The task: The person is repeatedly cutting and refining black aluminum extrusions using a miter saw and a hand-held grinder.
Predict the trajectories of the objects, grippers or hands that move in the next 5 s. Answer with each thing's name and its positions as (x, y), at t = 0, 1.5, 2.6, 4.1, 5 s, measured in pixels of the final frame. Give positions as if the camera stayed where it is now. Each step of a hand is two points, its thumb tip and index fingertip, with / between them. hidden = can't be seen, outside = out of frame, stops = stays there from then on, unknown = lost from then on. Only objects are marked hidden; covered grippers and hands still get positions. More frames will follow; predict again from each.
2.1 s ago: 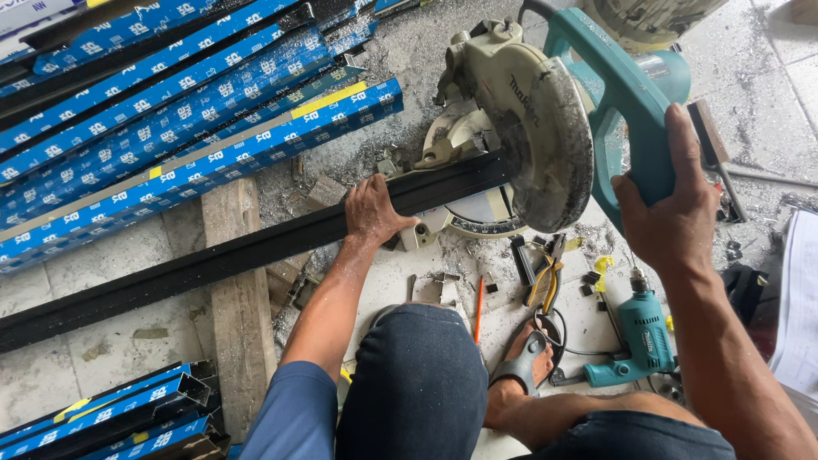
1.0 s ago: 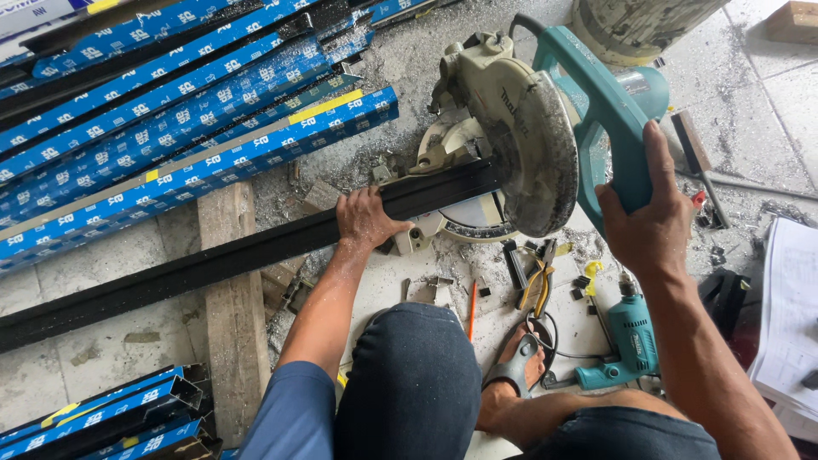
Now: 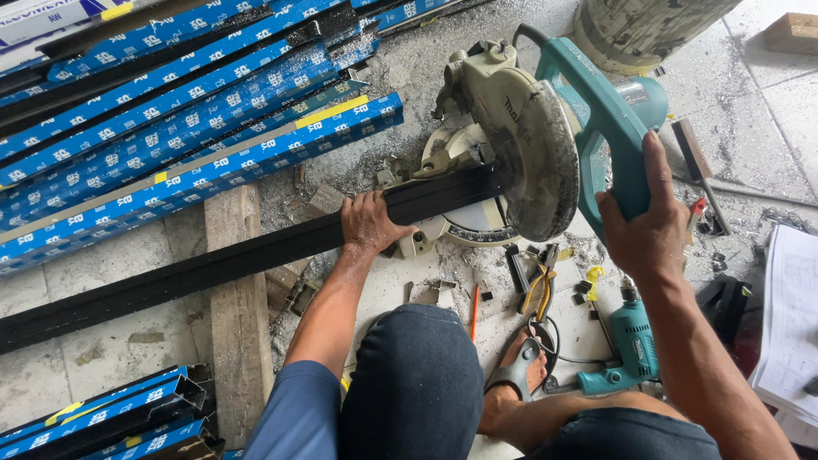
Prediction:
long black aluminum extrusion: (252, 256) (248, 257) (250, 269) (277, 254) (276, 255)
miter saw with teal handle: (543, 146) (544, 147) (547, 151) (551, 110) (551, 110)
short aluminum profile offcut: (445, 294) (445, 294) (445, 294) (461, 212) (457, 215)
left hand: (419, 236)/(380, 199) (418, 236)/(380, 205) (373, 269)/(340, 223) (471, 246)/(454, 192) (466, 240)/(452, 197)
right hand: (605, 203)/(656, 143) (604, 206)/(654, 146) (631, 131)/(645, 134) (481, 234)/(466, 192) (498, 248)/(504, 211)

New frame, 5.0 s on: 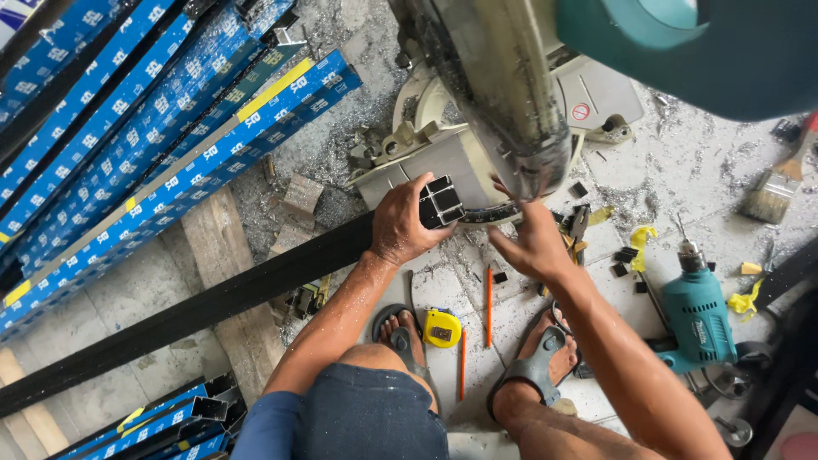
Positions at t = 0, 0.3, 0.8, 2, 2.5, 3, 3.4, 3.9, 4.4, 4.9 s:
long black aluminum extrusion: (230, 298) (242, 295) (246, 297) (205, 322) (199, 319) (202, 316) (206, 312) (201, 316) (195, 321) (196, 321)
teal corded drill: (698, 317) (698, 317) (691, 318) hidden (503, 264) (394, 211) (390, 214) (396, 215) stops
short aluminum profile offcut: (440, 203) (442, 203) (444, 204) (434, 214) (426, 215) (425, 219) (427, 220) (425, 224) (421, 225) (419, 226)
left hand: (460, 227)/(432, 179) (457, 223)/(435, 185) (457, 225)/(436, 187) (447, 242)/(426, 198) (439, 236)/(416, 201) stops
right hand: (496, 238)/(500, 189) (665, 321)/(710, 304) (723, 355)/(724, 358) outside (464, 350)/(507, 250) (359, 273)/(398, 221) (360, 269)/(391, 210) (373, 274)/(401, 206) (378, 267)/(407, 207) (380, 271)/(406, 209)

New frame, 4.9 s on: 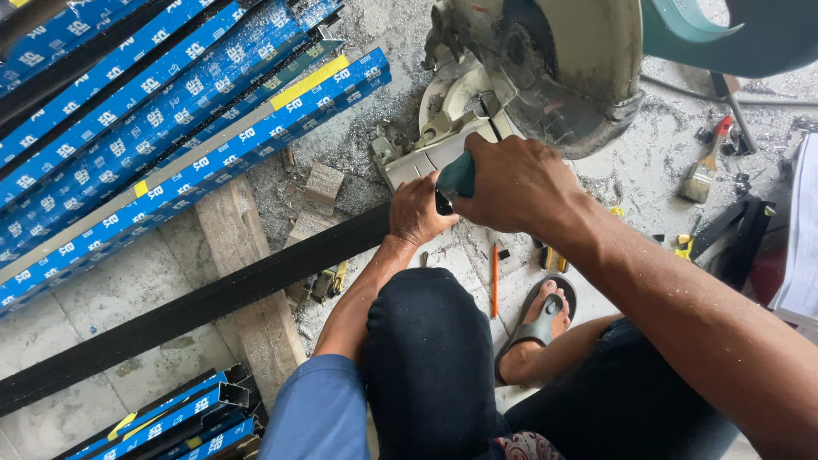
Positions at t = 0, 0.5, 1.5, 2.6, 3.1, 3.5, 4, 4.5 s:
teal corded drill: (460, 176) (459, 179) (471, 180) (487, 195) (489, 194) (481, 198) (471, 201) (473, 202)
right hand: (456, 215)/(473, 167) (452, 215)/(472, 166) (472, 226)/(483, 181) (486, 238)/(499, 193) (490, 237)/(501, 192) (485, 239)/(495, 196) (476, 237)/(485, 200) (476, 235)/(486, 201)

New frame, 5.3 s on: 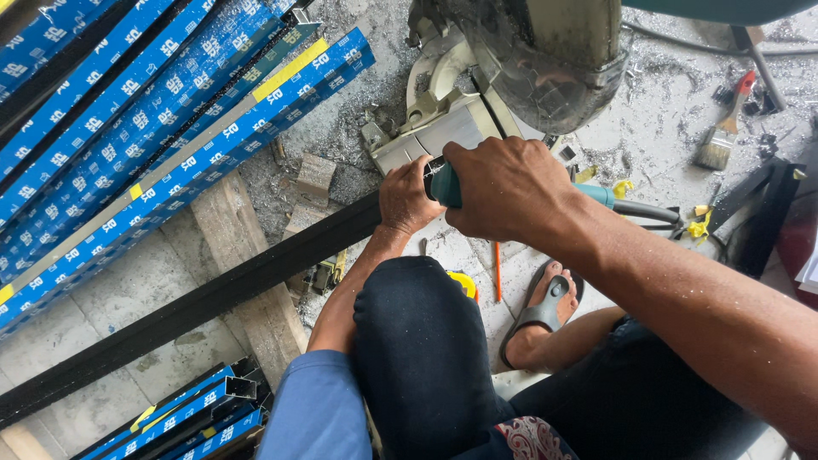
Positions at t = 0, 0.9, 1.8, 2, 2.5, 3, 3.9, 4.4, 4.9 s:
long black aluminum extrusion: (225, 290) (227, 286) (213, 297) (213, 297) (217, 294) (213, 298) (208, 300) stops
teal corded drill: (450, 185) (447, 185) (467, 174) (462, 175) (456, 177) (468, 181) (470, 164) (453, 160) (447, 161)
short aluminum profile offcut: (433, 176) (434, 173) hidden hidden (385, 242) stops
left hand: (444, 197)/(430, 163) (443, 197)/(428, 161) (405, 250)/(399, 226) (382, 243)/(335, 196) (377, 239)/(342, 216) stops
right hand: (454, 222)/(463, 180) (444, 227)/(461, 184) (464, 220)/(478, 167) (461, 221)/(475, 168) (453, 222)/(467, 169) (468, 225)/(479, 177) (465, 213)/(485, 157) (450, 202)/(465, 148) (447, 212)/(463, 160)

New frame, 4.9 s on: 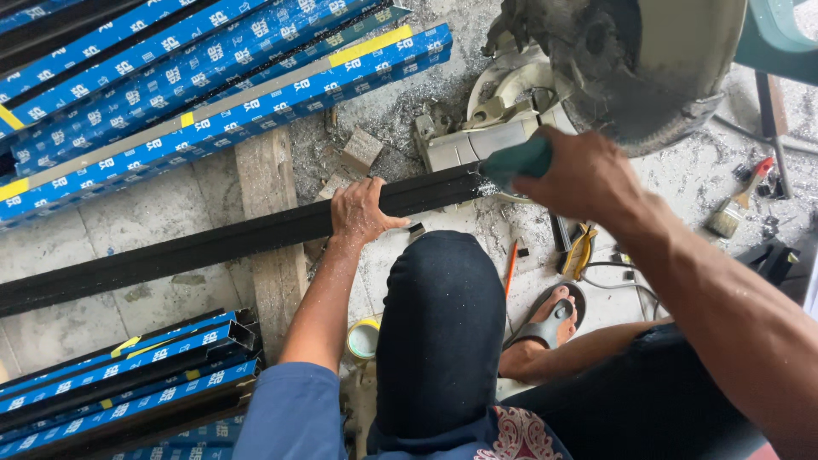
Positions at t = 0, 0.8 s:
teal corded drill: (521, 161) (496, 165)
right hand: (511, 207)/(534, 164) (492, 204)/(505, 163)

